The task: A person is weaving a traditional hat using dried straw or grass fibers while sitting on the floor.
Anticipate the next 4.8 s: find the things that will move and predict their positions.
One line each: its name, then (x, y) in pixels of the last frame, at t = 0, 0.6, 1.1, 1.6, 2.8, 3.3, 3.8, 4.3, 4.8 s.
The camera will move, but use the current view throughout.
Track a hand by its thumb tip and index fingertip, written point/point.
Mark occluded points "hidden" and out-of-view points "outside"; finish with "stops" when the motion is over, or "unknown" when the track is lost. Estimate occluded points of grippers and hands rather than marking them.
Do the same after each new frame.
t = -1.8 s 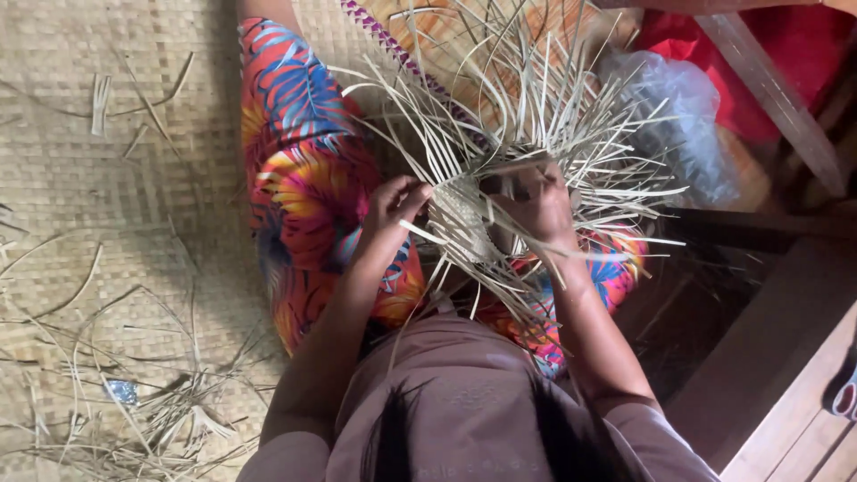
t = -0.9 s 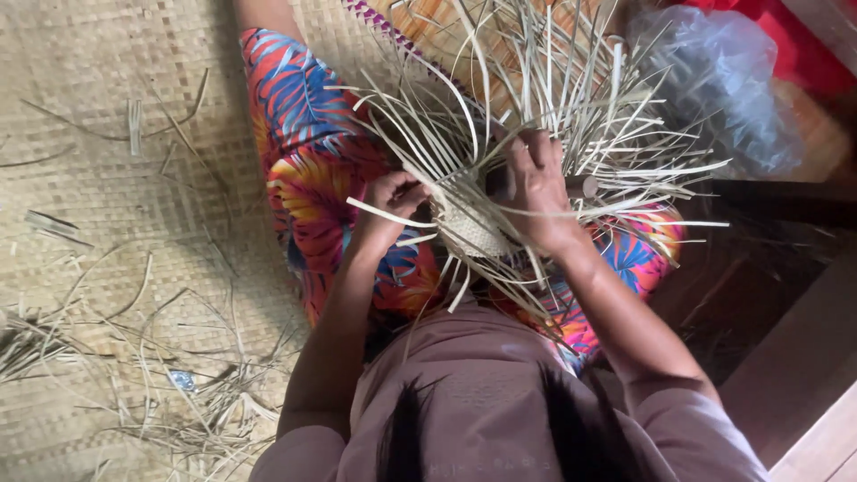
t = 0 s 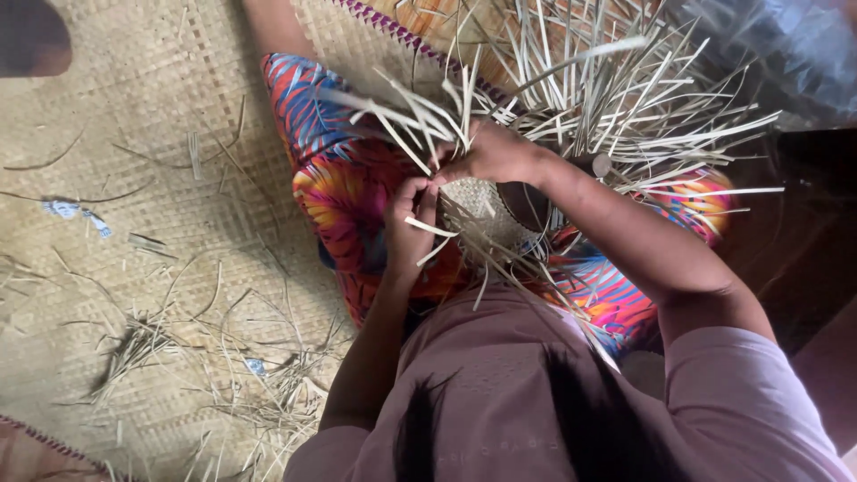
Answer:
left hand: (435, 190)/(434, 189) (436, 191)/(437, 188) (450, 188)/(442, 190) (445, 190)/(437, 192) (450, 187)/(452, 184) (447, 186)/(444, 173) (445, 183)/(446, 185) (447, 182)/(447, 179) (452, 179)/(454, 178)
right hand: (436, 186)/(432, 168) (452, 174)/(472, 173) (445, 201)/(451, 178) (446, 195)/(450, 166) (450, 183)/(453, 173) (450, 186)/(452, 177) (457, 189)/(457, 173) (456, 185)/(467, 169) (455, 177)/(454, 165)

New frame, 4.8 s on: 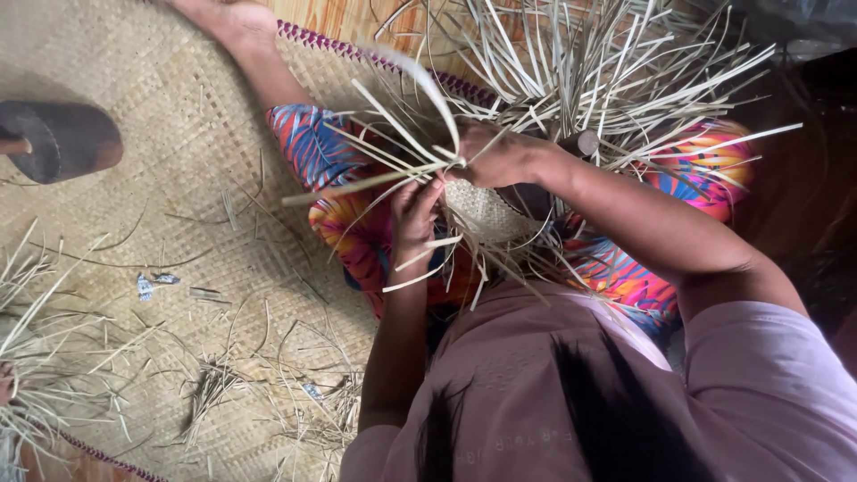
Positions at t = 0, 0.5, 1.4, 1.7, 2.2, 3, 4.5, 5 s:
right hand: (447, 177)/(445, 165) (468, 161)/(474, 150) (442, 172)/(457, 162) (438, 172)/(466, 164) (455, 187)/(474, 177) (437, 167)/(451, 154) (451, 178)/(460, 165) (432, 161)/(454, 154)

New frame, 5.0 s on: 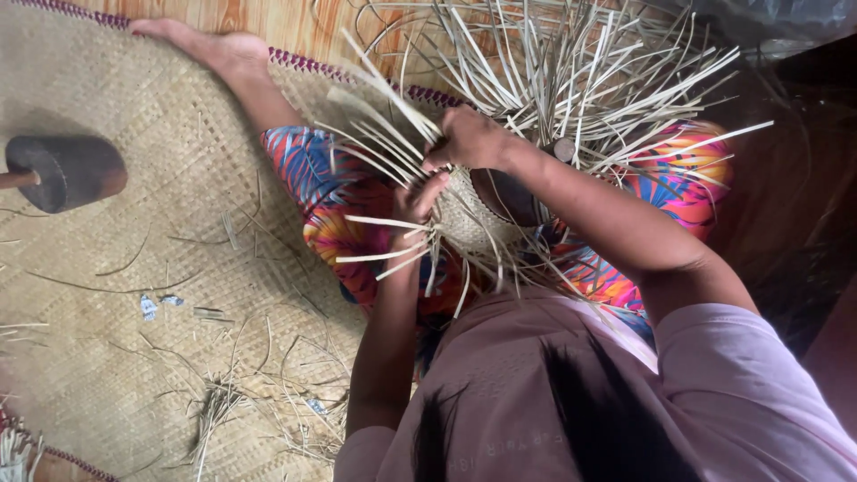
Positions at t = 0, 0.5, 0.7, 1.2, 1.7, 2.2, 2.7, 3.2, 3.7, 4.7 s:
left hand: (446, 184)/(444, 181) (445, 178)/(447, 173) (448, 183)/(447, 173) (447, 173)/(446, 163) (448, 180)/(447, 174) (453, 178)/(454, 175) (449, 179)/(450, 161) (432, 204)/(442, 166) (442, 175)/(445, 171) (437, 187)/(440, 165)
right hand: (427, 174)/(448, 167) (446, 192)/(447, 177) (460, 195)/(455, 172) (443, 167)/(463, 168) (449, 178)/(460, 167) (451, 173)/(459, 161) (444, 155)/(445, 152) (442, 165)/(433, 154) (452, 174)/(444, 171) (440, 169)/(447, 155)

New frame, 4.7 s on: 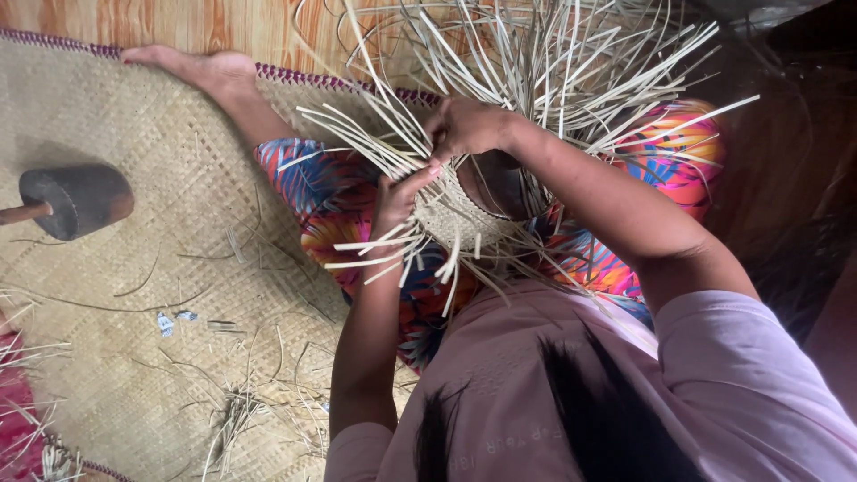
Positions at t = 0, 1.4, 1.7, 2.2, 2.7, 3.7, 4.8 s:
left hand: (433, 192)/(435, 170) (412, 206)/(439, 174) (433, 180)/(442, 172) (424, 175)/(425, 172) (447, 175)/(432, 170) (429, 191)/(448, 167) (435, 171)/(437, 166)
right hand: (436, 174)/(443, 160) (442, 160)/(435, 160) (427, 195)/(442, 176) (440, 151)/(437, 154) (478, 98)/(471, 106) (383, 50)/(390, 52) (466, 161)/(465, 163)

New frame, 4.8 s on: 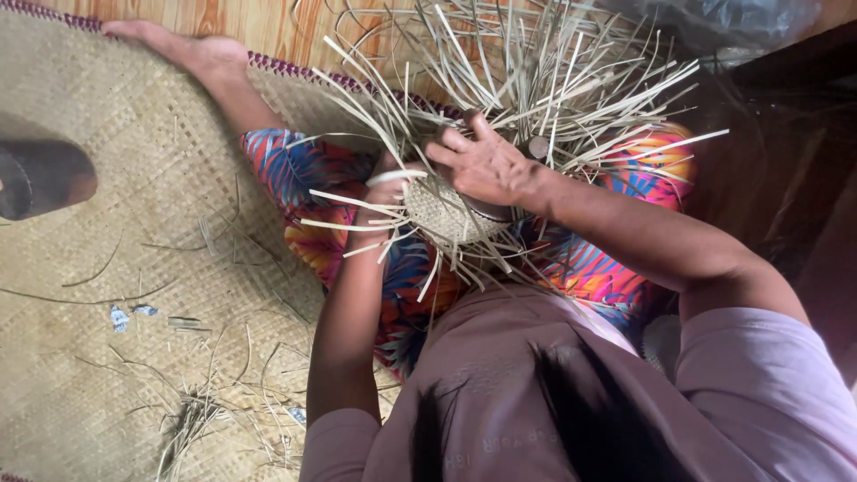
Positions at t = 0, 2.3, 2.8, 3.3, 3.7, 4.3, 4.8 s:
partly woven straw hat on a wooden form: (463, 198) (490, 269) (460, 250) (477, 236) (421, 186) (417, 171) (407, 158)
left hand: (435, 172)/(437, 167) (439, 228)/(436, 223) (418, 221)/(417, 222) (433, 203)/(434, 198) (379, 170)/(368, 165) (375, 161)/(377, 171) (352, 152)/(353, 157)
right hand: (463, 164)/(461, 166) (448, 304)/(435, 289) unknown

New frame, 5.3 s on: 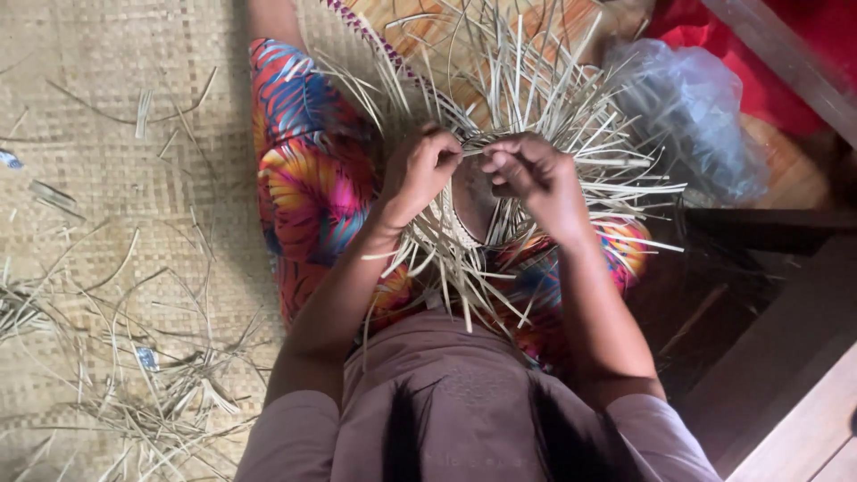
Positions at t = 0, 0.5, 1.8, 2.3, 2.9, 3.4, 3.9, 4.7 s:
partly woven straw hat on a wooden form: (466, 198) (470, 198) (480, 197) stops
left hand: (462, 160)/(456, 153) (459, 130)/(460, 132) (472, 135)/(473, 141) (476, 131)/(478, 136) (474, 134)/(474, 138) (463, 122)/(463, 124) (471, 145)/(471, 134) (469, 152)/(474, 130)
right hand: (493, 163)/(484, 161) (475, 150)/(466, 144) (480, 161)/(477, 155) (479, 147)/(475, 143) (482, 156)/(477, 149) (479, 164)/(472, 152) (473, 157)/(467, 149) (479, 155)/(478, 153)

